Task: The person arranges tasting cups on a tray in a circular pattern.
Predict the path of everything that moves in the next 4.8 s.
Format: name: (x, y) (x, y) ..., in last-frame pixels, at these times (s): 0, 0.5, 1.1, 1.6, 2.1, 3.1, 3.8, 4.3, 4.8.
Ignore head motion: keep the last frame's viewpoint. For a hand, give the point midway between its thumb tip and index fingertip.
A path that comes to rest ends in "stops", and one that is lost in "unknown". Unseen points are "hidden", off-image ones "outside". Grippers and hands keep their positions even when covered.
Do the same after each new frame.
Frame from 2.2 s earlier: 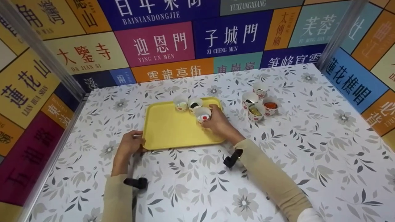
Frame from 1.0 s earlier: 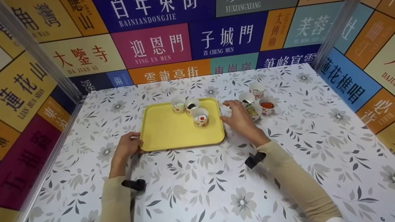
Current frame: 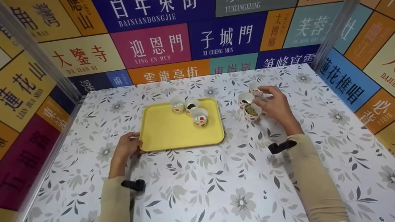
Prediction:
paper cup with red contents: (266, 107) (266, 107) (266, 107) (267, 106) (267, 105) (269, 99) (263, 92) (250, 96) (237, 101)
right hand: (260, 91) (271, 89) (272, 98) (270, 100) (269, 101) (272, 94) (265, 88) (252, 92) (240, 97)

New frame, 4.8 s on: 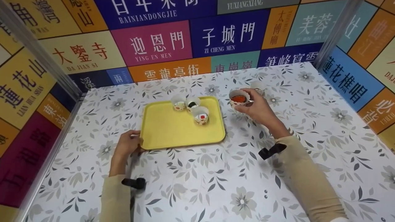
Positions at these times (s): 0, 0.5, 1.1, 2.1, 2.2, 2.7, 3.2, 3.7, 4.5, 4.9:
paper cup with red contents: (239, 99) (228, 107) (218, 117) (201, 129) (199, 129) (195, 128) stops
right hand: (242, 96) (232, 104) (222, 113) (204, 126) (203, 126) (200, 125) (202, 122) (205, 122) (230, 113) (246, 107)

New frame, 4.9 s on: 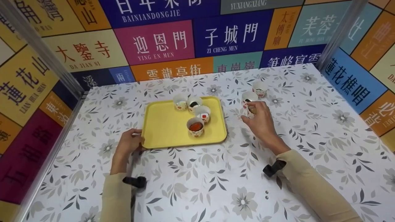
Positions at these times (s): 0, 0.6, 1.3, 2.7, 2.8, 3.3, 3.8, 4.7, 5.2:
paper cup with yellow-green packet: (254, 111) (257, 110) (256, 109) (249, 113) (246, 112) (234, 115) (220, 119) (192, 130) (181, 131)
right hand: (248, 107) (260, 104) (259, 104) (250, 108) (248, 108) (236, 109) (222, 114) (194, 126) (183, 127)

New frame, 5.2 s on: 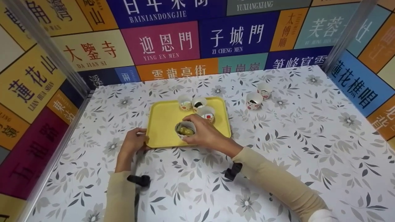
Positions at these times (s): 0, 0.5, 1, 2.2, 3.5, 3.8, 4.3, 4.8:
right hand: (187, 127) (183, 129) (185, 130) (194, 121) (243, 86) (251, 86) (256, 89) (257, 93)

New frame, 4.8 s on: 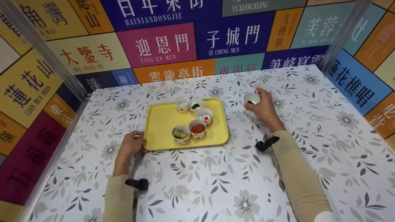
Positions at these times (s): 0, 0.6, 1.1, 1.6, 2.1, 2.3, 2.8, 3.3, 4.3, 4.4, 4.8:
paper cup with black-and-white packet: (251, 101) (251, 101) (252, 100) (249, 98) (239, 99) (234, 100) (223, 104) (215, 107) (189, 108) (186, 108) (179, 111)
right hand: (255, 94) (255, 97) (256, 97) (253, 94) (242, 95) (237, 97) (226, 100) (217, 102) (191, 104) (188, 104) (181, 106)

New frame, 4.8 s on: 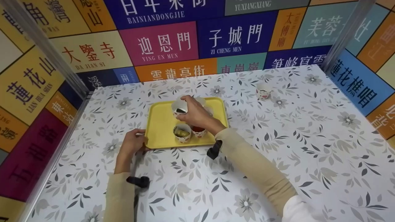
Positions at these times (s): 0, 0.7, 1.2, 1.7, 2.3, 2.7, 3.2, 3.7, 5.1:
paper cup with black-and-white packet: (180, 109) (171, 116) (169, 121) (170, 123) stops
right hand: (182, 105) (173, 111) (172, 117) (173, 119) (178, 110) (191, 101) (215, 92) (238, 87) (266, 83)

